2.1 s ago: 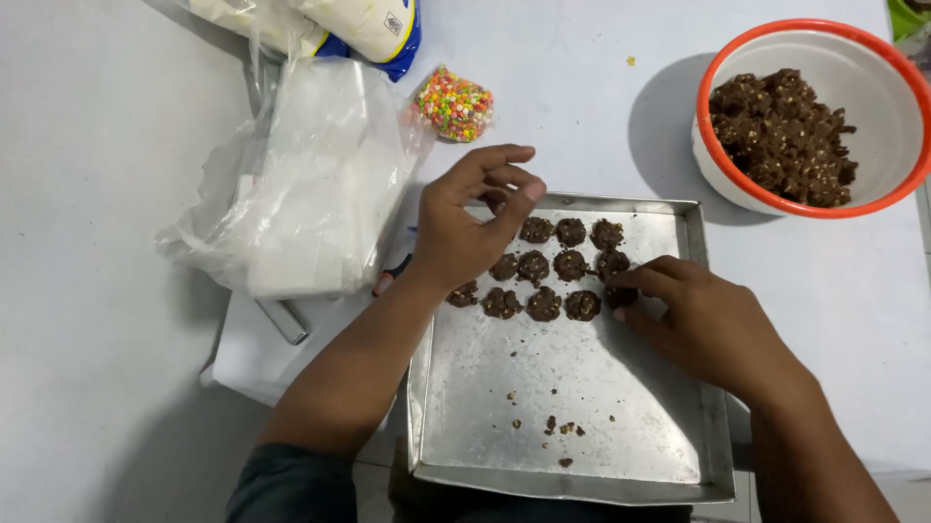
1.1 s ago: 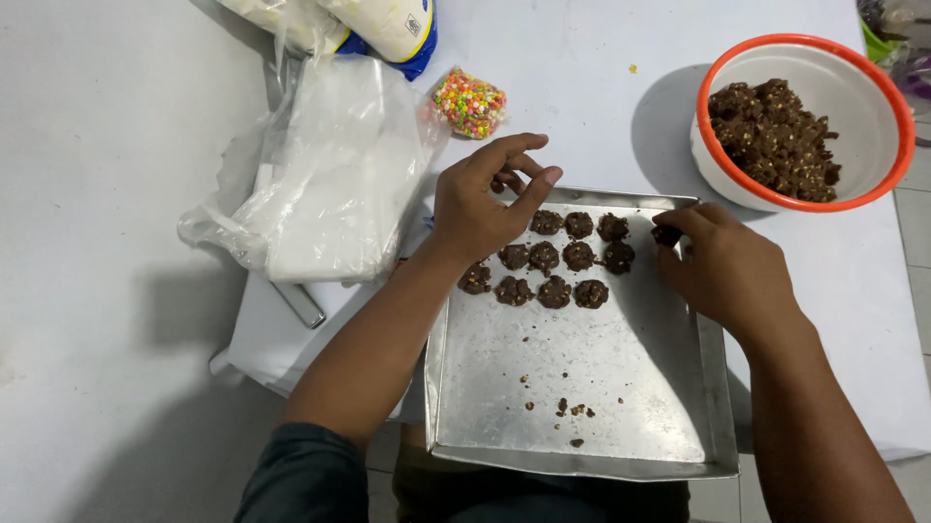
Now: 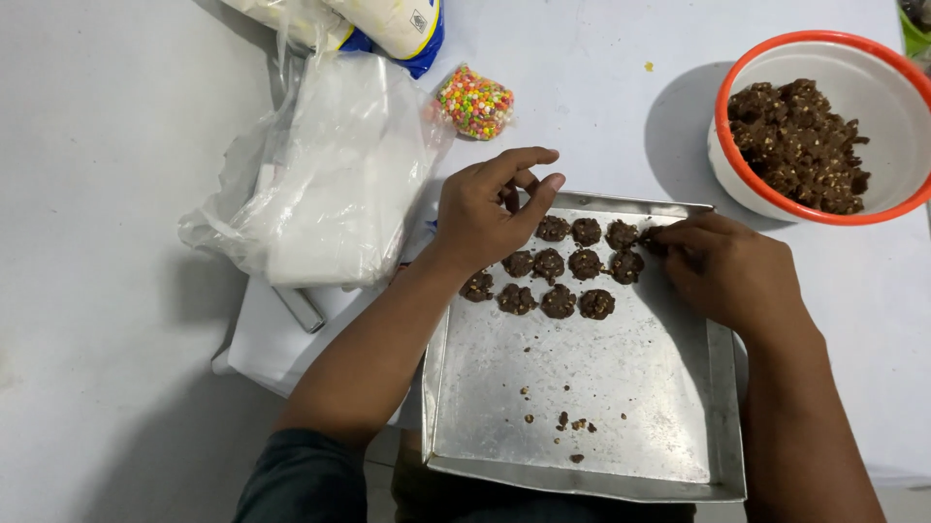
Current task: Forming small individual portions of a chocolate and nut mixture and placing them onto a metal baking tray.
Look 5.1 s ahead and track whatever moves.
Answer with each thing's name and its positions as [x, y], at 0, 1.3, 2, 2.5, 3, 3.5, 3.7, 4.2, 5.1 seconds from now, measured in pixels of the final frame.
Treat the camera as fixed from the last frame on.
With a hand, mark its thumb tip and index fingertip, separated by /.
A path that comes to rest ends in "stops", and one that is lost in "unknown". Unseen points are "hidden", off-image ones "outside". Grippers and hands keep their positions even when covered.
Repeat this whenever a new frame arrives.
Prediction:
left hand: [556, 179]/[552, 162] [560, 181]/[554, 161] [563, 196]/[564, 168] [567, 205]/[569, 175] [572, 206]/[574, 176] stops
right hand: [675, 256]/[659, 238] [597, 315]/[588, 308] [656, 231]/[665, 237] [800, 119]/[814, 97] [751, 137]/[744, 119] [745, 172]/[733, 140] [746, 175]/[734, 143] [746, 170]/[735, 145] [795, 134]/[810, 108]

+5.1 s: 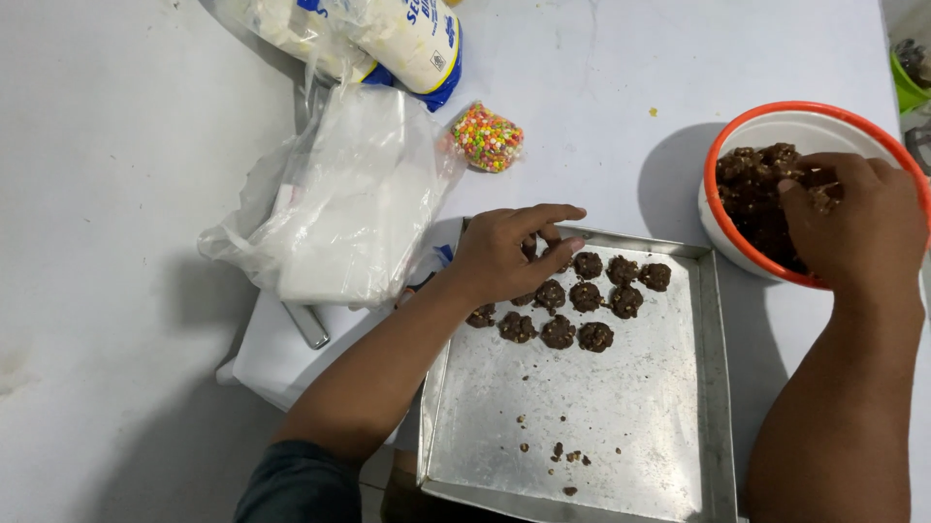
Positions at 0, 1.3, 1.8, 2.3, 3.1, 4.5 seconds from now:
left hand: [576, 246]/[580, 217] [575, 246]/[578, 219] [575, 246]/[579, 219] [574, 243]/[576, 217] [568, 241]/[572, 213] [587, 265]/[587, 226]
right hand: [790, 186]/[805, 162] [807, 221]/[814, 202] [803, 235]/[804, 201] [810, 228]/[805, 202] [827, 195]/[841, 167] [736, 195]/[725, 166]

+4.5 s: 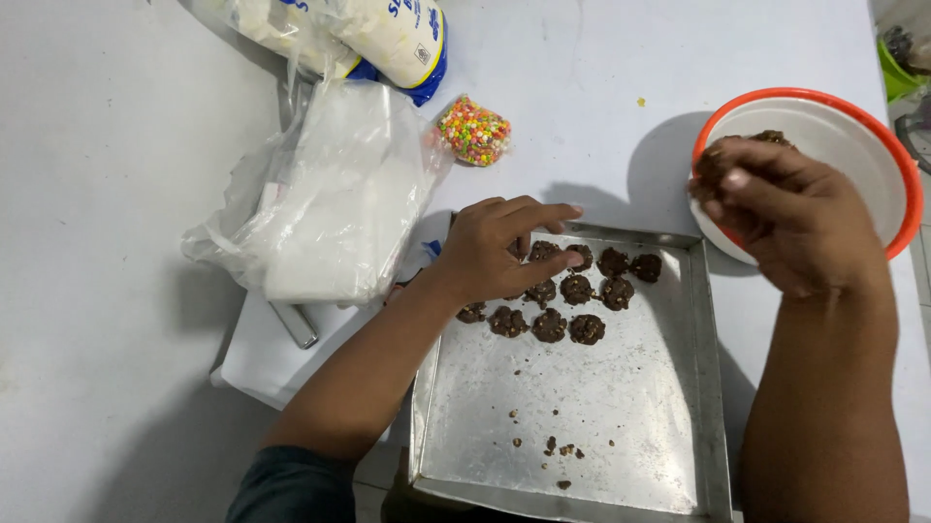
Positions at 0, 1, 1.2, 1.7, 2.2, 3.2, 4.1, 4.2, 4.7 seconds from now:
lump of chocolate nut mixture: [708, 174] [584, 243] [587, 239] [580, 239] [834, 148] hidden hidden hidden hidden
right hand: [728, 184]/[718, 154] [596, 252]/[585, 233] [604, 243]/[596, 218] [598, 253]/[583, 222] [833, 161]/[852, 133] [755, 131]/[793, 163] [770, 137]/[824, 151] [771, 133]/[820, 155] [782, 126]/[791, 131]

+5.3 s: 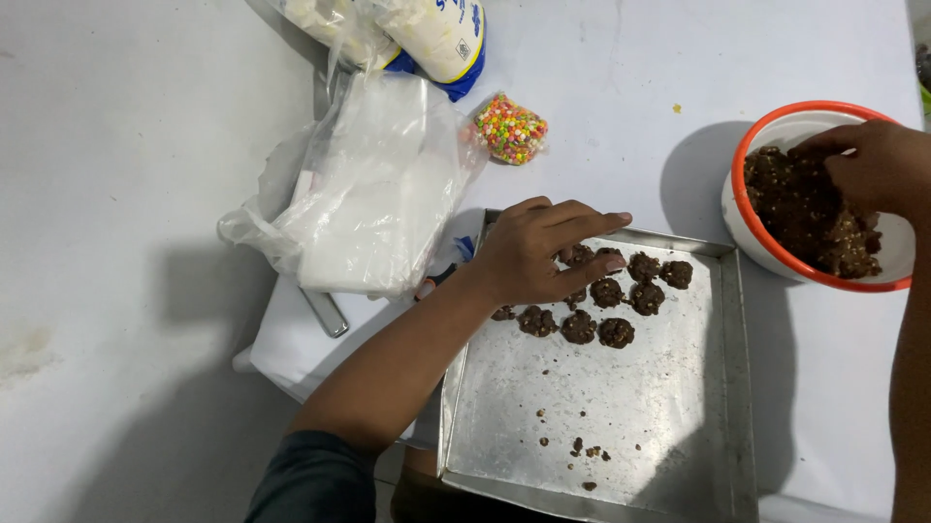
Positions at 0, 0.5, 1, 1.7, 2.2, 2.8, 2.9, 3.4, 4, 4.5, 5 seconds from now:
right hand: [845, 160]/[803, 153] [819, 175]/[796, 159] [810, 184]/[814, 169] [826, 180]/[815, 181] [813, 180]/[802, 165] [823, 173]/[819, 170] [833, 162]/[834, 150] [866, 153]/[861, 157] [814, 173]/[791, 168] [827, 156]/[825, 149] [835, 140]/[840, 132]

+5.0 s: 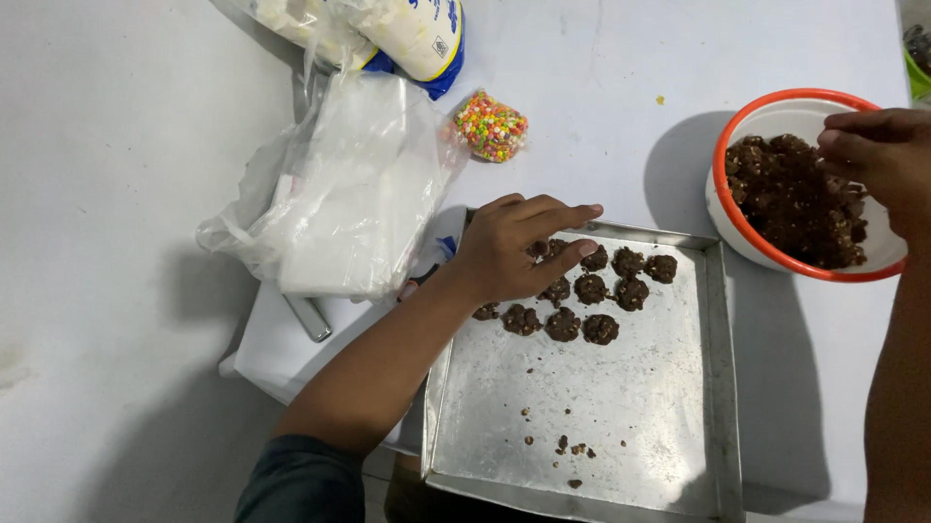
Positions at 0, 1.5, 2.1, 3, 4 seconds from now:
left hand: [592, 246]/[598, 214] [607, 259]/[615, 219] [606, 249]/[618, 231] [606, 269]/[611, 232] [605, 273]/[612, 229]
right hand: [820, 129]/[824, 120] [623, 252]/[601, 208] [609, 253]/[605, 215] [637, 234]/[588, 275] [611, 244]/[611, 271]

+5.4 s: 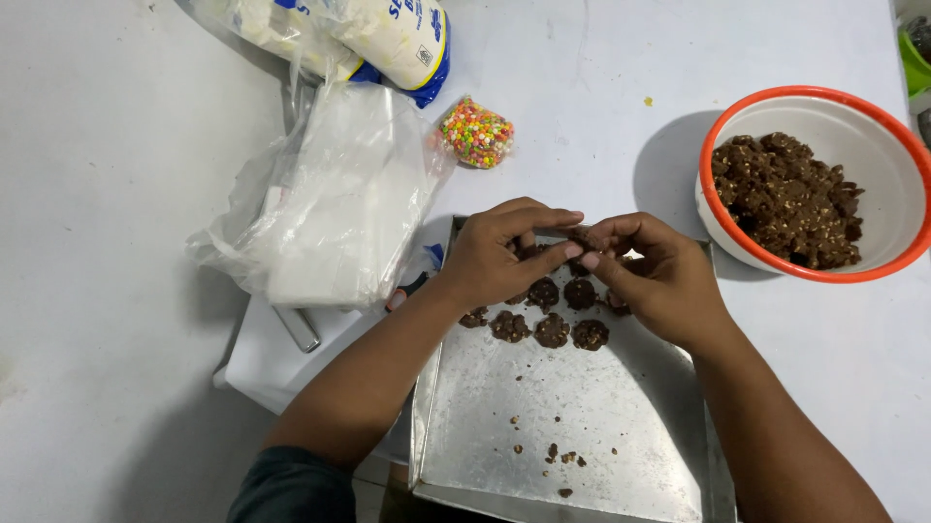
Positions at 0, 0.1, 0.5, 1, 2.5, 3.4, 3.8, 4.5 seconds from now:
left hand: [570, 245]/[575, 214] [568, 244]/[572, 208] [560, 251]/[587, 213] [568, 253]/[584, 221] [568, 256]/[582, 225] [565, 245]/[576, 219] [567, 246]/[575, 224] [572, 252]/[577, 234]
right hand: [585, 263]/[590, 240] [583, 261]/[591, 237] [600, 251]/[600, 232] [589, 256]/[595, 232] [595, 258]/[591, 226] [584, 255]/[587, 227] stops

